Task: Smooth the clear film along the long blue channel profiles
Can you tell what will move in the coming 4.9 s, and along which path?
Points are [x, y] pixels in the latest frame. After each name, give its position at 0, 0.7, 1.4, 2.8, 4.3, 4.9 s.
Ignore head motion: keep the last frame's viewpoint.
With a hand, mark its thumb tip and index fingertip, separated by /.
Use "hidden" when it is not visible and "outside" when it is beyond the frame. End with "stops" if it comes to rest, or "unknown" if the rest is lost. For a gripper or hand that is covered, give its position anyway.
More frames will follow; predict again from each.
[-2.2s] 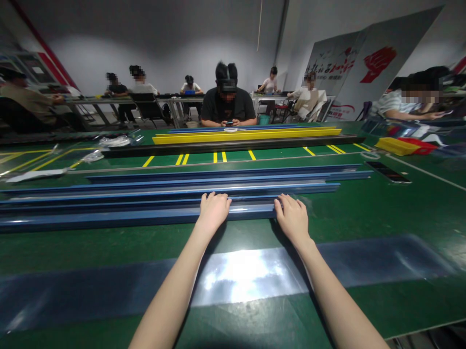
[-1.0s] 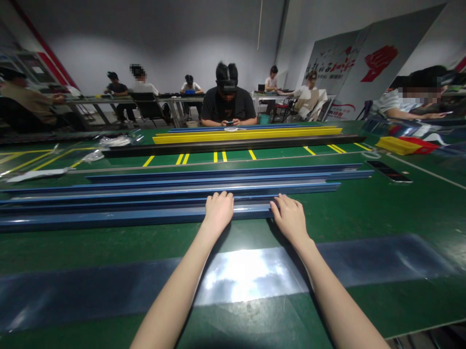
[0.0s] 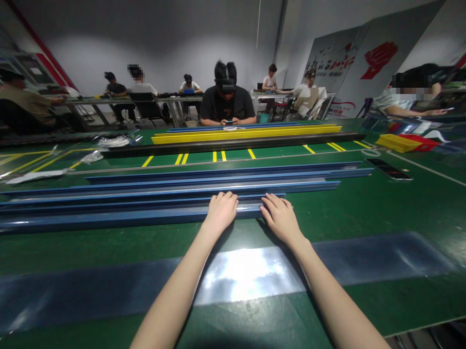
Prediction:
long blue channel profile: [144, 216] [150, 217] [152, 217] [156, 216] [169, 214] [168, 214]
left hand: [237, 200]/[237, 200] [258, 215]/[258, 205] [256, 212]/[259, 204] [256, 214]/[259, 204] [254, 213]/[256, 204] [255, 212]/[253, 209]
right hand: [261, 208]/[261, 200] [296, 196]/[292, 206] [292, 190]/[289, 206] [290, 194]/[288, 203] [284, 198]/[286, 205] [284, 198]/[286, 205]

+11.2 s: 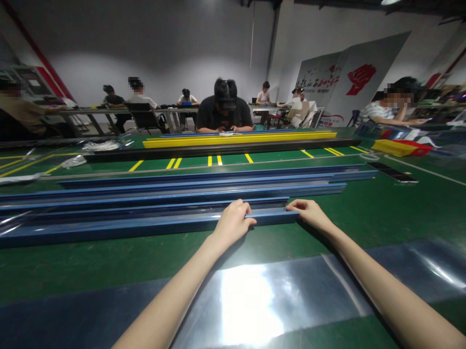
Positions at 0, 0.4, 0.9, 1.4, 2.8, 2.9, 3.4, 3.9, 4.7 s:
long blue channel profile: [151, 224] [151, 225] [151, 224] [151, 224] [147, 225] [146, 225] [138, 225] [129, 228] [130, 228]
left hand: [254, 220]/[250, 218] [254, 220]/[249, 218] [255, 220]/[251, 217] [255, 221]/[252, 220] [244, 224]/[236, 216] [241, 224]/[232, 216] [235, 225]/[222, 221] [236, 224]/[222, 218] [236, 225]/[223, 217]
right hand: [287, 208]/[288, 212] [287, 208]/[288, 212] [288, 208]/[288, 212] [288, 208]/[288, 212] [288, 208]/[288, 211] [288, 208]/[288, 211] [288, 206]/[289, 209] [305, 200]/[301, 195] [247, 212]/[254, 216]

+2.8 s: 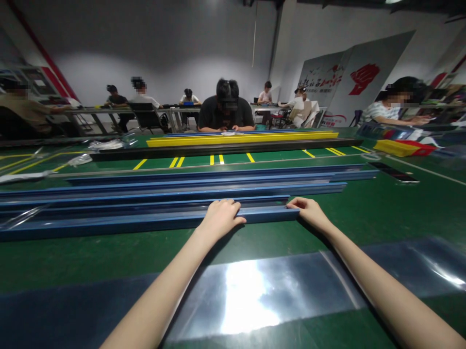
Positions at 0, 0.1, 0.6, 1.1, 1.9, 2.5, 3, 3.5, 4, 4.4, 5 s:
long blue channel profile: [153, 221] [152, 221] [144, 221] [136, 223] stops
left hand: [246, 221]/[238, 214] [243, 221]/[235, 214] [237, 222]/[225, 218] [238, 221]/[224, 215] [238, 221]/[225, 214] [238, 221]/[225, 218] [238, 221]/[225, 217] [239, 221]/[224, 218] [239, 221]/[224, 219] [239, 221]/[224, 219] [239, 221]/[224, 215]
right hand: [289, 206]/[289, 210] [289, 206]/[289, 210] [289, 204]/[290, 208] [305, 198]/[302, 194] [249, 210]/[256, 213] [249, 211]/[252, 215] [249, 212]/[249, 213] [249, 212]/[248, 213] [250, 211]/[249, 214] [252, 210]/[249, 212] [248, 217]/[249, 213]

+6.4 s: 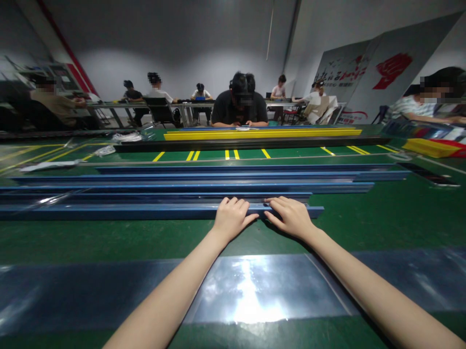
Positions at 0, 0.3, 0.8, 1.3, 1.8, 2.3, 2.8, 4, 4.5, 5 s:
left hand: [258, 216]/[246, 212] [258, 216]/[246, 211] [258, 215]/[246, 211] [258, 215]/[246, 210] [258, 216]/[246, 210] [258, 215]/[246, 210] [258, 215]/[246, 210] [258, 216]/[246, 211] [248, 210]/[248, 211] [245, 210]/[247, 211]

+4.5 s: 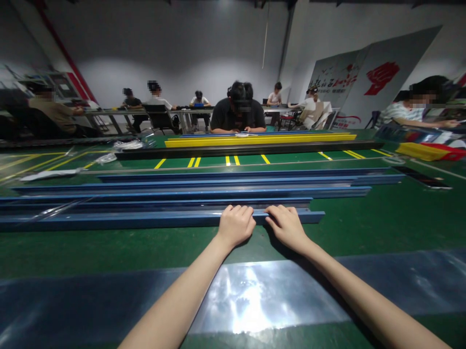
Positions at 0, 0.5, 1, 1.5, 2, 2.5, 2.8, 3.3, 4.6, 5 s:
long blue channel profile: [166, 219] [166, 220] [170, 219] [182, 217] stops
right hand: [266, 217]/[263, 217] [262, 215]/[261, 217] [271, 215]/[272, 219] [288, 213]/[291, 217] [291, 213]/[292, 215] [291, 213]/[292, 215] [291, 213]/[292, 215] [290, 213]/[292, 216] [269, 215]/[270, 217] [270, 214]/[270, 217]

